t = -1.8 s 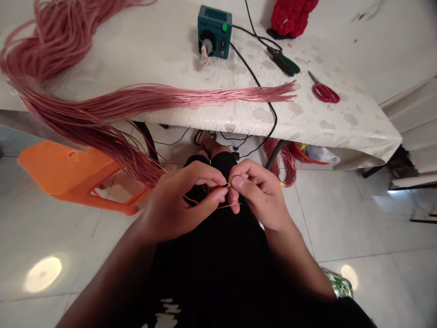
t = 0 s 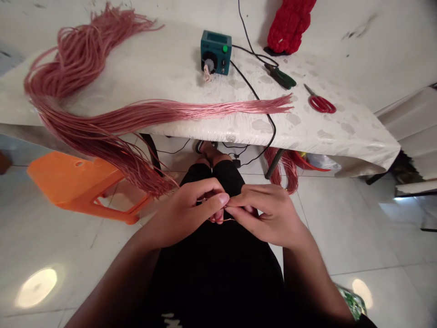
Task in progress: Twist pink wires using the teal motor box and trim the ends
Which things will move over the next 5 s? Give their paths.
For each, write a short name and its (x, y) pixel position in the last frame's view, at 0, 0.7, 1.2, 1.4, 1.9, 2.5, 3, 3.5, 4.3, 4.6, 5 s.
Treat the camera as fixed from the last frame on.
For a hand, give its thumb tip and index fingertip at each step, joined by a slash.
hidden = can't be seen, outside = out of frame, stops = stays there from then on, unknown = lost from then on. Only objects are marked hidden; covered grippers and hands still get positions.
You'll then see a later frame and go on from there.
thin pink wire strand: (226, 204) (228, 196) (228, 194) (228, 192) (230, 192) (229, 195) (232, 201) (230, 198) (228, 221) (226, 227) (223, 226)
left hand: (225, 196)/(225, 210) (222, 196)/(224, 207) (223, 192)/(224, 205) (222, 190)/(224, 203) (220, 190)/(221, 204) (223, 192)/(222, 207) (227, 197)/(224, 213) (224, 195)/(224, 210) (232, 219)/(219, 234) (230, 225)/(221, 243) (224, 230)/(220, 244)
right hand: (230, 208)/(227, 215) (234, 202)/(228, 201) (237, 198)/(230, 198) (236, 199)/(231, 200) (246, 191)/(242, 191) (234, 200)/(230, 200) (233, 207)/(233, 210) (236, 204)/(238, 213) (226, 233)/(228, 241) (226, 237)/(220, 244) (225, 235)/(222, 240)

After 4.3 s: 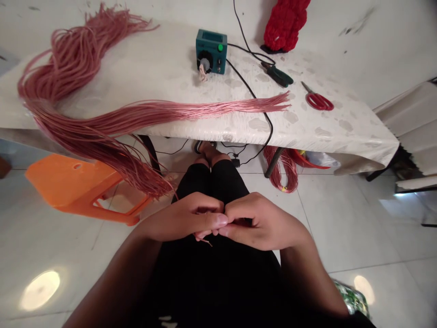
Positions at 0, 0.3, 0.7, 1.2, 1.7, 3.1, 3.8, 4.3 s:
thin pink wire strand: (224, 221) (223, 227) (220, 227) (225, 213) (217, 182) (207, 173) (225, 198) (225, 197)
left hand: (229, 219)/(215, 235) (226, 225)/(218, 244) (221, 230)/(217, 245) (223, 212)/(222, 224) (213, 183)/(222, 189) (209, 173)/(218, 180) (221, 200)/(226, 211) (222, 196)/(225, 213)
right hand: (222, 234)/(225, 242) (223, 238)/(216, 245) (222, 235)/(219, 240) (230, 215)/(230, 224) (234, 189)/(233, 196) (201, 223)/(190, 223) (230, 199)/(222, 192) (230, 200)/(225, 201)

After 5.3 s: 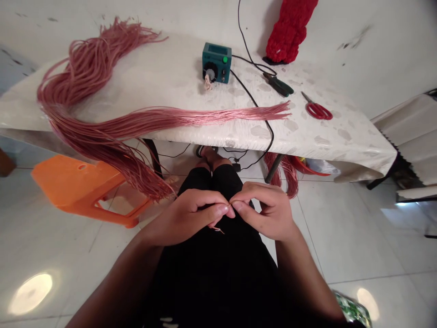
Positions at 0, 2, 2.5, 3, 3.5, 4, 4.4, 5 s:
thin pink wire strand: (229, 205) hidden hidden (216, 199) (219, 207) (226, 212) (226, 206) (237, 222)

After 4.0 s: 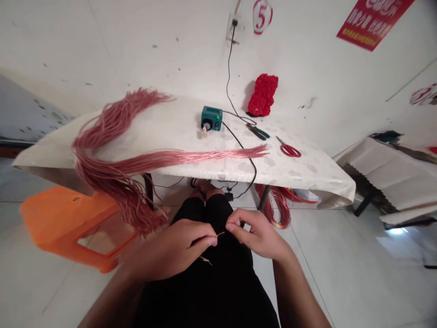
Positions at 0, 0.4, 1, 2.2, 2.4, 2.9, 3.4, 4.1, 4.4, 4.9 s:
thin pink wire strand: (219, 235) (219, 226) (226, 233) (234, 241) (234, 240) (234, 237) (231, 244) (233, 240) (233, 236) (227, 237)
left hand: (213, 235)/(213, 249) (209, 231)/(217, 242) (217, 241)/(223, 261) (224, 244)/(232, 252) (224, 243)/(230, 251) (225, 243)/(234, 250) (225, 246)/(227, 264) (224, 241)/(233, 254) (224, 242)/(227, 249) (219, 236)/(222, 253)
right hand: (228, 227)/(231, 232) (233, 227)/(226, 221) (239, 239)/(232, 226) (236, 247)/(233, 237) (236, 243)/(235, 239) (240, 240)/(241, 242) (234, 258)/(225, 239) (237, 237)/(234, 241) (238, 231)/(237, 236) (237, 242)/(227, 239)

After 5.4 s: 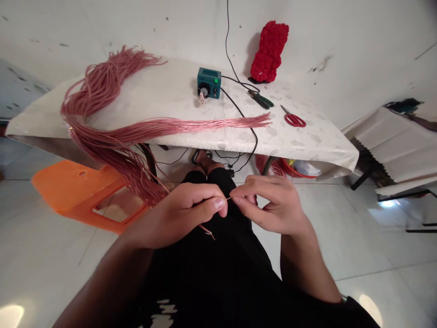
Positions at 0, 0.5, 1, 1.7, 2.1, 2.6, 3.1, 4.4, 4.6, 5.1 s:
left hand: (221, 200)/(221, 218) (221, 197)/(222, 214) (224, 199)/(224, 215) (224, 198)/(219, 214) (224, 198)/(222, 213) (222, 196)/(229, 207) (222, 195)/(228, 207) (222, 196)/(224, 206) (220, 198)/(222, 208) (221, 203)/(219, 215)
right hand: (235, 201)/(233, 203) (240, 198)/(234, 188) (232, 200)/(234, 202) (230, 195)/(236, 207) (229, 192)/(239, 207) (236, 188)/(241, 202) (238, 190)/(232, 191) (234, 197)/(236, 202) (234, 199)/(236, 202) (238, 205)/(241, 208)

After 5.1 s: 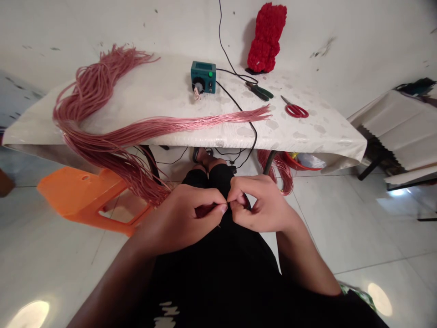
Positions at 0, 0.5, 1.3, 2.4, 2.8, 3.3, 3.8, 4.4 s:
thin pink wire strand: (227, 203) (224, 202) (226, 202) (221, 193) (222, 194) (225, 195) (223, 193) (227, 195)
left hand: (219, 205)/(218, 216) (215, 204)/(215, 214) (215, 204)/(216, 214) (213, 196)/(216, 205) (215, 197)/(219, 206) (216, 198)/(218, 209) (216, 197)/(219, 206) (218, 199)/(220, 210)
right hand: (236, 205)/(239, 210) (243, 197)/(243, 198) (234, 204)/(239, 210) (245, 183)/(242, 182) (229, 199)/(225, 197) (233, 195)/(232, 200) (230, 199)/(225, 193) (235, 198)/(236, 200)

